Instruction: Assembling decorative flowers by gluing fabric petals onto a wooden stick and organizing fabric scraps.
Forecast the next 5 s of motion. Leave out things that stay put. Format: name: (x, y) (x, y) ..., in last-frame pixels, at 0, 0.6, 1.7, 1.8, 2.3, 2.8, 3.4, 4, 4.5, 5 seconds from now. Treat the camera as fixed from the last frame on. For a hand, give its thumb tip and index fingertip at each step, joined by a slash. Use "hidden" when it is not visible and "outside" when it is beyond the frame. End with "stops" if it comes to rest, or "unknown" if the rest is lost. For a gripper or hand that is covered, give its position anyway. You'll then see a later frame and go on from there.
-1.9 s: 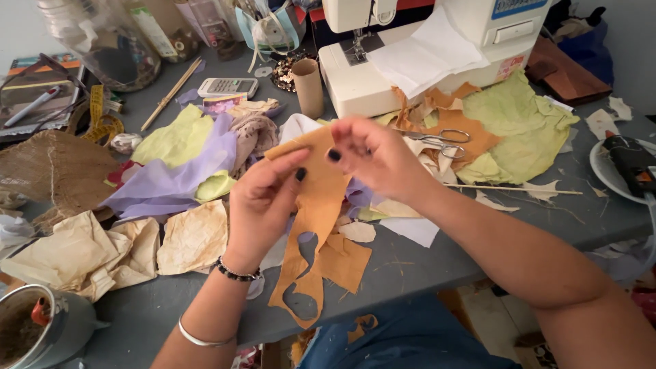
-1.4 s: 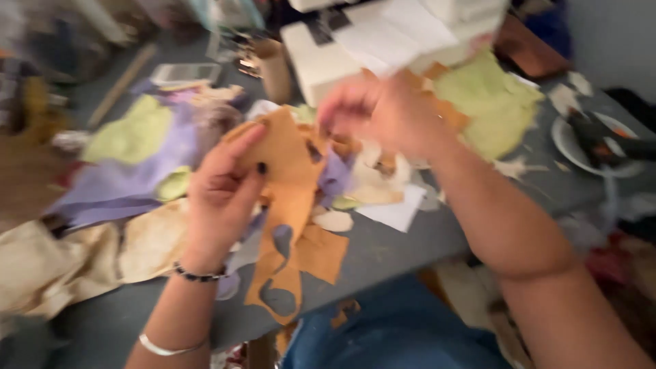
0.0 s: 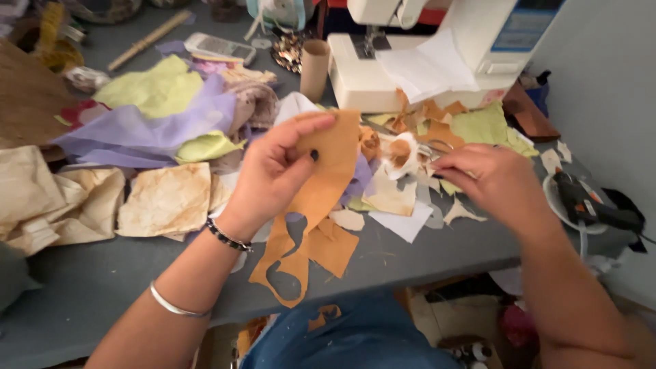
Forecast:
orange fabric strip with cut-out holes: (316, 195) (314, 181) (210, 273) (172, 287) outside outside (122, 358) (125, 351) (124, 350) (121, 362)
fabric flower on a wooden stick: (404, 153) hidden (408, 187) stops
stained beige fabric square: (166, 199) (166, 199) (166, 199) (166, 199) (166, 199) (166, 199) (140, 208) (124, 129) (121, 237) (158, 268)
white fabric scrap: hidden hidden (244, 192) (244, 192) (238, 208) (241, 197) (243, 212) stops
left hand: (308, 160)/(331, 123) (298, 151)/(312, 101) (131, 245)/(140, 279) (100, 263)/(104, 303) outside outside (93, 332)/(87, 345) (101, 321)/(95, 332) (100, 322)/(94, 335) (95, 323)/(89, 338)
right hand: (438, 177)/(433, 165) (358, 179)/(363, 140) (284, 211)/(264, 181) (278, 213)/(269, 195) (268, 212)/(260, 216) (275, 226)/(272, 218) (180, 212)/(179, 211) (182, 70)/(184, 84) (144, 179)/(134, 187) (228, 159)/(205, 158)

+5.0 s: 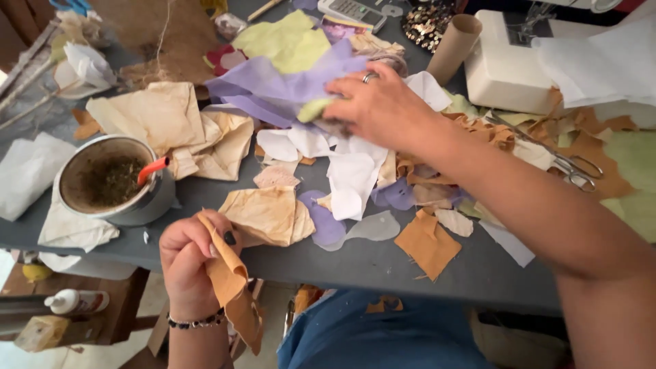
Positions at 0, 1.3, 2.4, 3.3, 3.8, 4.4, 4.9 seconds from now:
orange fabric strip with cut-out holes: (232, 285) (230, 279) (228, 274) (228, 253) (257, 264) (260, 266) (270, 269)
bunch of purple and lime-green fabric: (289, 74) (289, 65) (312, 28) (332, 77) (314, 64) (369, 48) (360, 63)
dark red flower-shaped cutout: (222, 58) (222, 58) (222, 58) (222, 58) (222, 58) (222, 58) (272, 68)
dusty pink dotted cloth: (388, 72) (388, 72) (385, 53) (348, 127) stops
left hand: (217, 245)/(212, 256) (217, 244)/(211, 258) (215, 245)/(211, 261) (211, 241)/(215, 249) (238, 239)/(248, 248) (243, 240)/(258, 253) (249, 242)/(262, 253)
right hand: (344, 125)/(324, 119) (334, 123)/(330, 100) (358, 5)/(358, 8) (359, 148)/(356, 155) (286, 128)/(262, 88) (393, 8)/outside (268, 45)/(284, 61)

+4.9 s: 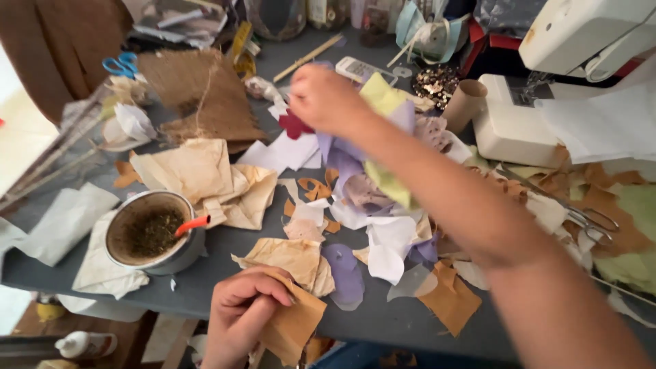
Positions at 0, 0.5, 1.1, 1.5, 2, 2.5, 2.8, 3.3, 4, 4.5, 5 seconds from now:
orange fabric strip with cut-out holes: (293, 323) (290, 317) (454, 246) (471, 239) (479, 229) (472, 224) (474, 227) (465, 227) (456, 227) (472, 231) (463, 227)
dark red flower-shaped cutout: (294, 124) (300, 90) (603, 133) (558, 146) (499, 169) hidden hidden hidden hidden (533, 211) (535, 190)
left hand: (272, 294)/(286, 306) (271, 290)/(283, 297) (438, 177)/(472, 169) (475, 174)/(504, 148) (472, 175)/(503, 125) (471, 189)/(489, 117) (464, 173)/(474, 101) (445, 158)/(455, 118) (439, 153)/(464, 114) (454, 151)/(469, 118) (454, 170)/(481, 145)
right hand: (292, 107)/(306, 120) (306, 110)/(298, 94) (634, 140)/(627, 115) (595, 143)/(588, 139) (532, 158)/(523, 146) (499, 179)/(505, 159) (520, 180)/(509, 167) (508, 190)/(503, 183) (514, 186)/(502, 172) (521, 160)/(519, 162) (546, 160)/(553, 133)

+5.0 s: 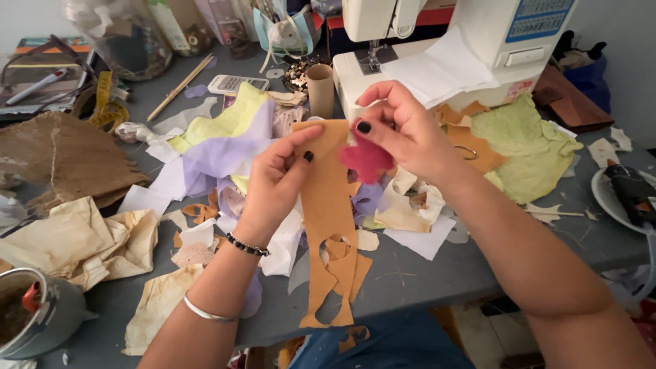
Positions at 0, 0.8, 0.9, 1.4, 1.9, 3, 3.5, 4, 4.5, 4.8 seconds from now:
dark red flower-shaped cutout: (366, 159) (330, 151) (329, 152) (331, 154) (329, 159) (330, 161) (331, 171) (325, 153) (330, 159) (325, 149)
left hand: (303, 162)/(315, 133) (321, 157)/(315, 125) (321, 156)/(315, 124) (325, 156)/(319, 130) (322, 155)/(318, 142) (324, 149)/(326, 146) (328, 155)/(331, 154) (312, 143)/(316, 140) (321, 160)/(326, 151) (319, 148)/(317, 136)
right hand: (359, 131)/(359, 105) (359, 114)/(343, 120) (346, 136)/(338, 130) (339, 145)/(344, 132) (337, 158)/(334, 132) (343, 140)/(336, 135) (335, 151)/(337, 147) (325, 154)/(332, 151) (336, 150)/(348, 154) (339, 142)/(341, 140)

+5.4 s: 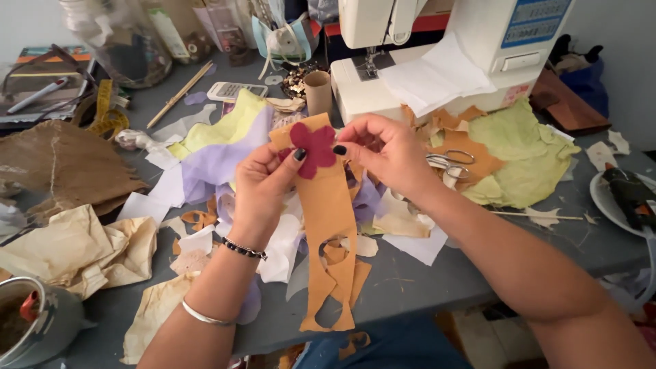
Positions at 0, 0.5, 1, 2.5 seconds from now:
left hand: (305, 149)/(302, 142) (321, 161)/(315, 143) (326, 168)/(320, 140) (305, 157)/(310, 151)
right hand: (339, 143)/(341, 135) (336, 145)/(344, 132) (343, 137)/(351, 128) (383, 111)/(382, 99)

